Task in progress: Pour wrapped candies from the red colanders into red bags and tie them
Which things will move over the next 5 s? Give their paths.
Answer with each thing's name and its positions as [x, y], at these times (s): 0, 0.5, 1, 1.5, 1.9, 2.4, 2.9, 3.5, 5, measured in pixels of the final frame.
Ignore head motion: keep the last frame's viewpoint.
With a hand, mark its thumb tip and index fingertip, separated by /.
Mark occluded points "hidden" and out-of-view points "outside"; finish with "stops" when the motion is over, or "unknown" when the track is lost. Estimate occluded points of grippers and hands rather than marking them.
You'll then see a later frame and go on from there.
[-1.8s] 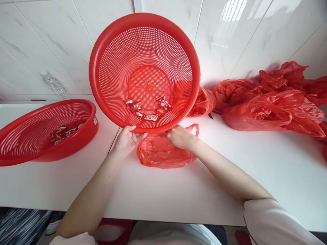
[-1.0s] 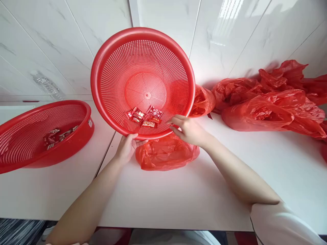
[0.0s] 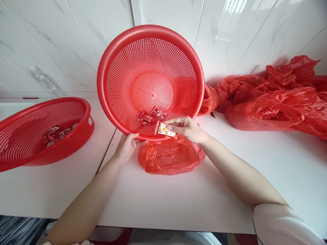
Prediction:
red plastic colander: [151, 84] [152, 83] [152, 84] [165, 87] [152, 82] [148, 80] [159, 81] [165, 88] [154, 98]
white floral candy packet: [167, 130] [168, 133] [171, 152] stops
small orange wrapped candy: [160, 111] [160, 111] [160, 111] [163, 125] [164, 130] [165, 135] [166, 154] stops
red polka-dot candy packet: [159, 114] [159, 114] [159, 114] [159, 114] [159, 114] [159, 114] [159, 114] [165, 125] [168, 140]
right hand: [168, 128]/[162, 124] [169, 132]/[162, 128] [168, 138]/[162, 139] [167, 134]/[159, 129] [167, 134]/[160, 127] [172, 135]/[160, 131] [168, 130]/[161, 127] [167, 126]/[161, 123] [168, 132]/[164, 129]

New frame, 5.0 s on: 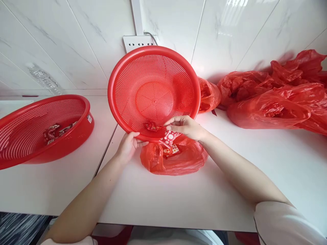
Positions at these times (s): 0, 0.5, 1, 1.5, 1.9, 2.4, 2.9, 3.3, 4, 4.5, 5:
red plastic colander: [154, 95] [160, 93] [163, 94] [167, 93] [164, 94] [163, 95] [162, 95] [164, 95] [161, 96] [158, 97] [164, 96]
red polka-dot candy packet: [169, 138] [182, 152] stops
red and gold wrapped candy: [152, 126] [152, 126] [152, 126] [166, 125] [168, 122] [166, 126] [164, 126] [168, 124] [168, 124] [174, 159] [174, 159]
left hand: [141, 133]/[144, 128] [144, 134]/[145, 128] [146, 135]/[148, 125] [147, 136]/[149, 131] [146, 135]/[148, 129] [145, 135]/[148, 129] [145, 135]/[148, 129] [144, 135]/[147, 130] [144, 134]/[147, 129] [142, 133]/[147, 129] [145, 135]/[149, 130]
right hand: [168, 130]/[165, 127] [167, 131]/[164, 129] [162, 140]/[156, 121] [170, 127]/[168, 118] [170, 126]/[168, 114] [169, 131]/[164, 123] [164, 134]/[161, 123] [168, 127]/[164, 123] [173, 126]/[175, 123] [179, 139]/[177, 144] [170, 137]/[162, 133]

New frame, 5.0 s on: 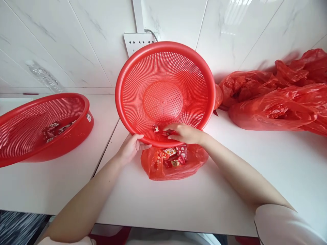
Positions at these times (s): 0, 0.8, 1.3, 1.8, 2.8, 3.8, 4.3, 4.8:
red plastic colander: [165, 95] [165, 95] [166, 95] [161, 97] [142, 93] [145, 31] outside outside
red plastic colander: [42, 128] [42, 128] [42, 128] [42, 128] [10, 135] [105, 107] [112, 106] [121, 106]
small red wrapped candy: [158, 129] [158, 129] [164, 133] [174, 145] hidden hidden hidden hidden
left hand: [145, 135]/[148, 130] [145, 135]/[149, 128] [146, 135]/[149, 128] [141, 132]/[143, 127] [101, 120]/[98, 122] [111, 121]/[104, 121] unknown
right hand: [170, 137]/[162, 133] [165, 131]/[160, 129] [163, 133]/[161, 134] [172, 140]/[169, 143] [171, 122]/[175, 114] [189, 107]/[197, 97] [108, 151]/[109, 130] [67, 171]/[77, 153]

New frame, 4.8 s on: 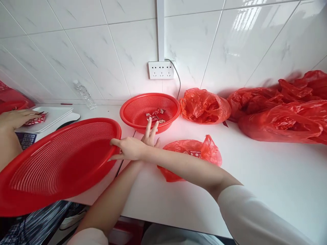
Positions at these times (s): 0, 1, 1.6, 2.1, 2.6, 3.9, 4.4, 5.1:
red plastic colander: [60, 165] [82, 130] stops
red plastic bag: [189, 157] [189, 157] [202, 146] [212, 114] [199, 132] [199, 126] [200, 131] [204, 137]
left hand: [161, 138]/[158, 121] [170, 142]/[167, 141] [183, 108]/[181, 110] [206, 106]/[203, 95] [202, 99]/[198, 111] [191, 108]/[191, 110] [175, 122]/[168, 128] [177, 117]/[171, 114]
right hand: [107, 160]/[112, 148] [189, 141]/[178, 139] [222, 114]/[223, 120] [234, 88]/[226, 90] [204, 105]/[199, 99] [210, 103]/[202, 101] [230, 121]/[228, 120] [199, 133]/[197, 124]

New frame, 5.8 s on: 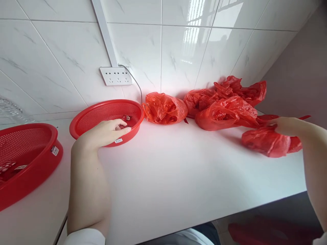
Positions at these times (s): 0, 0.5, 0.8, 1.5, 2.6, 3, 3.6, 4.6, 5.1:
red plastic bag: [268, 142] [271, 135] stops
red plastic bag: hidden hidden [164, 110] [153, 121] [175, 132] [169, 133] [158, 138] [160, 152] [152, 154]
left hand: [130, 130]/[128, 128] [134, 130]/[130, 132] [137, 133]/[133, 135] [143, 112]/[144, 105] [161, 138]/[154, 147] [144, 151]/[146, 141] [143, 137]/[146, 133] [148, 154]/[153, 149] [134, 168]/[146, 151]
right hand: [240, 116]/[239, 115] [172, 124]/[168, 125] [161, 122]/[159, 120] [168, 115]/[165, 113] [196, 129]/[199, 129] [185, 132]/[178, 125] [162, 145]/[166, 146] [162, 155]/[162, 156] [172, 152]/[158, 148]

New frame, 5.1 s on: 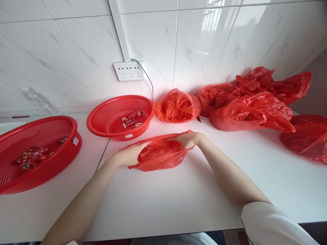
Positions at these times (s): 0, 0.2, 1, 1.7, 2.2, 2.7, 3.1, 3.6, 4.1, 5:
red plastic colander: [121, 117] [121, 117] [121, 117] [125, 117] [135, 112] [145, 110] [144, 110] [140, 110] [141, 109] [147, 111]
red plastic bag: [161, 152] [159, 154] [162, 162] [157, 166] stops
clear red packet of white candies: hidden hidden hidden [140, 127] [140, 127] [140, 127] [159, 143] [158, 138] [163, 150] [162, 160]
left hand: [143, 163]/[155, 147] [147, 162]/[156, 148] [155, 165]/[154, 144] [118, 140]/[124, 138] [127, 144]/[132, 140] [132, 146]/[136, 141] [132, 146]/[135, 143] [131, 145]/[135, 142] [131, 145]/[135, 142] [133, 147]/[137, 146]
right hand: [182, 151]/[168, 144] [179, 155]/[161, 144] [171, 164]/[153, 146] [172, 139]/[167, 122] [170, 130]/[164, 126] [162, 139]/[162, 136] [159, 151]/[155, 144] [161, 134]/[158, 134] [160, 140]/[156, 142] [156, 133]/[154, 134]

